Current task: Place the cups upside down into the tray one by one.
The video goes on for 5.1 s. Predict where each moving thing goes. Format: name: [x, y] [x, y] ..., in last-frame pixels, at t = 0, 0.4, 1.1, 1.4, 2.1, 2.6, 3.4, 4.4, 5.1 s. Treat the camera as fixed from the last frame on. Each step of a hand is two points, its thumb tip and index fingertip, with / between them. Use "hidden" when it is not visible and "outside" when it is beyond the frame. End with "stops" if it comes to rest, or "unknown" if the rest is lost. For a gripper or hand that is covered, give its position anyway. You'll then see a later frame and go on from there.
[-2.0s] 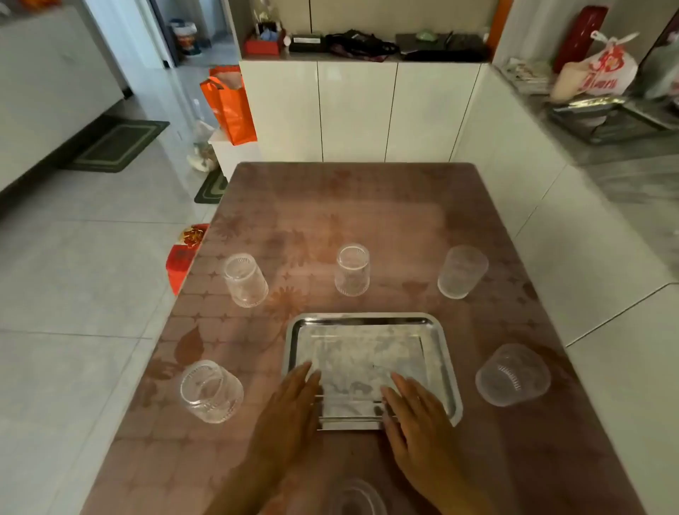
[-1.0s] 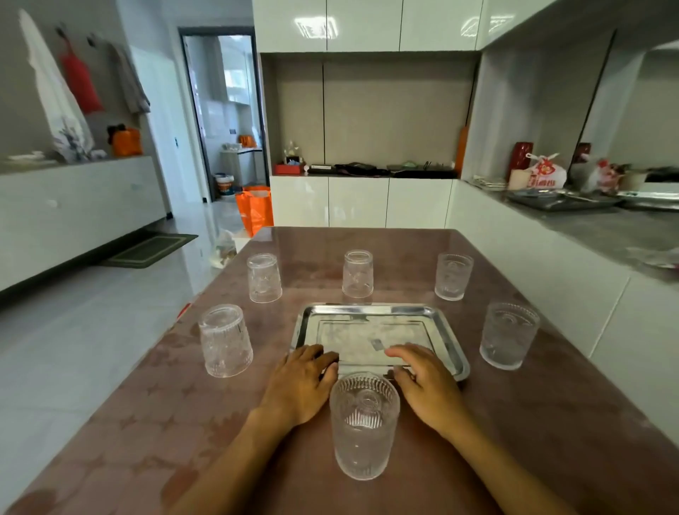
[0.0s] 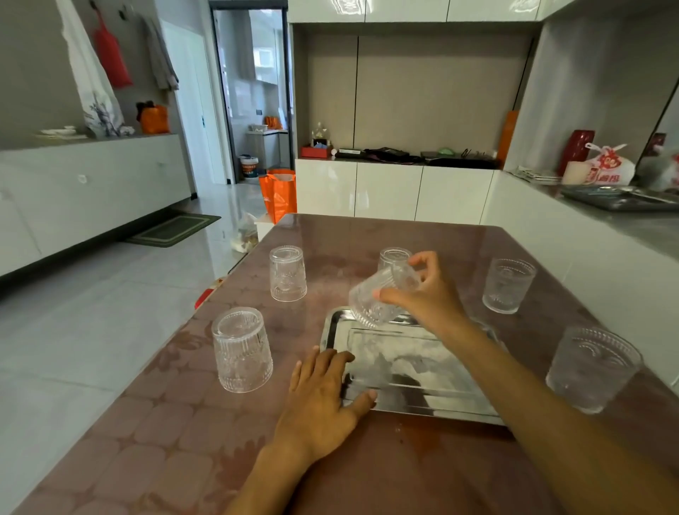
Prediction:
clear ribbed glass cup: [382, 295] [357, 315] stops
clear ribbed glass cup: [242, 349] [242, 349] [242, 349] [245, 348] [432, 318] [405, 320] stops
clear ribbed glass cup: [592, 368] [592, 368] [592, 368] [592, 368] [592, 368] [592, 368] [526, 329] [456, 321] [456, 321]
left hand: [373, 387]/[355, 352] [374, 387]/[340, 335] [287, 341]/[237, 296] [283, 359]/[238, 327] [375, 389]/[335, 327] [370, 393]/[335, 326] [372, 391]/[337, 336] [345, 353]/[325, 336] [309, 276]/[279, 274]
right hand: [374, 295]/[404, 265] [337, 316]/[355, 288] [382, 387]/[399, 333] [371, 393]/[379, 346] [408, 313]/[436, 297] [386, 335]/[424, 300] [510, 355]/[546, 310] [407, 368]/[412, 355] [390, 380]/[393, 378]

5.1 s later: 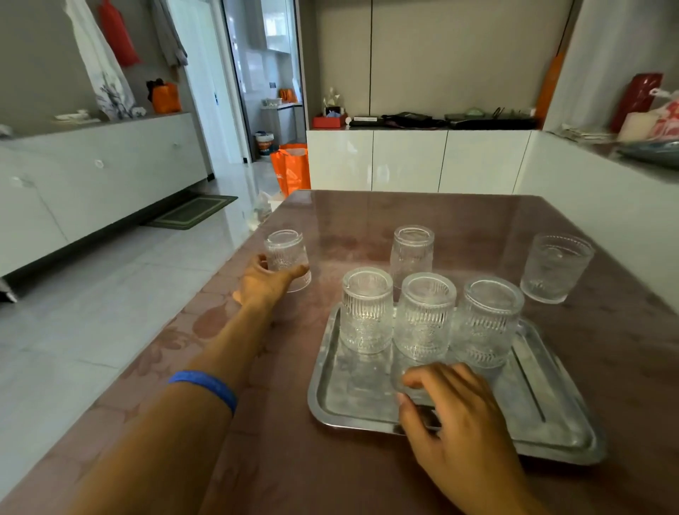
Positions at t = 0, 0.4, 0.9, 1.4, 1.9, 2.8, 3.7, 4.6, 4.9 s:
clear ribbed glass cup: [287, 260] [315, 310] [360, 364] stops
clear ribbed glass cup: [412, 254] [412, 254] [412, 254] [412, 254] [405, 247] [464, 368] [429, 367] stops
clear ribbed glass cup: [555, 269] [555, 269] [555, 269] [555, 269] [555, 269] [555, 269] [555, 269] [594, 239] [576, 342]
left hand: [309, 263]/[277, 260] [343, 350]/[315, 294] [387, 406]/[354, 342] [309, 305]/[311, 296] [315, 322]/[321, 317] [316, 355]/[331, 352] [307, 346]/[317, 318] [293, 320]/[313, 315] [289, 320]/[314, 324]
right hand: [402, 399]/[406, 395] [415, 397]/[417, 394] [428, 397]/[431, 399] [456, 323]/[476, 282] [390, 261]/[402, 226] [434, 367]/[457, 322] [545, 284]/[628, 257] [588, 235]/[627, 197] [535, 346]/[575, 261]

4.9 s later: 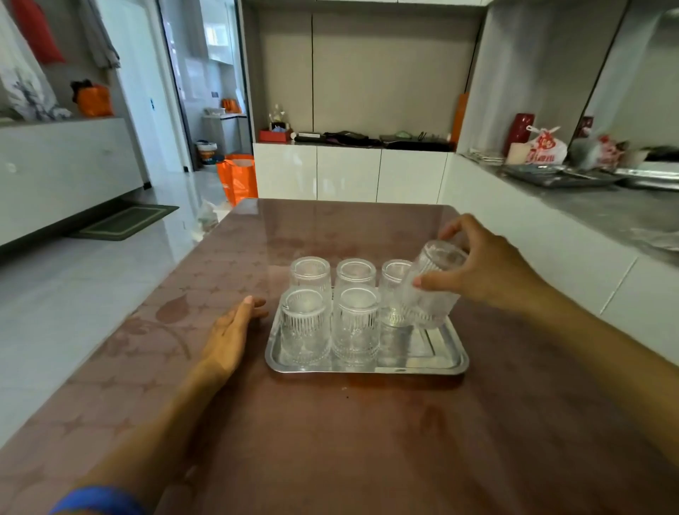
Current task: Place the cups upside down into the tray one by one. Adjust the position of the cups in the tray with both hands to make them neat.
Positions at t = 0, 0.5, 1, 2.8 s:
clear ribbed glass cup: [431, 282] [406, 325] stops
left hand: [249, 296]/[269, 301] [258, 301]/[269, 299] [292, 359]/[298, 274] [301, 341]/[321, 249]
right hand: [409, 287]/[435, 238] [394, 333]/[403, 282] [415, 363]/[412, 278] [351, 312]/[340, 244]

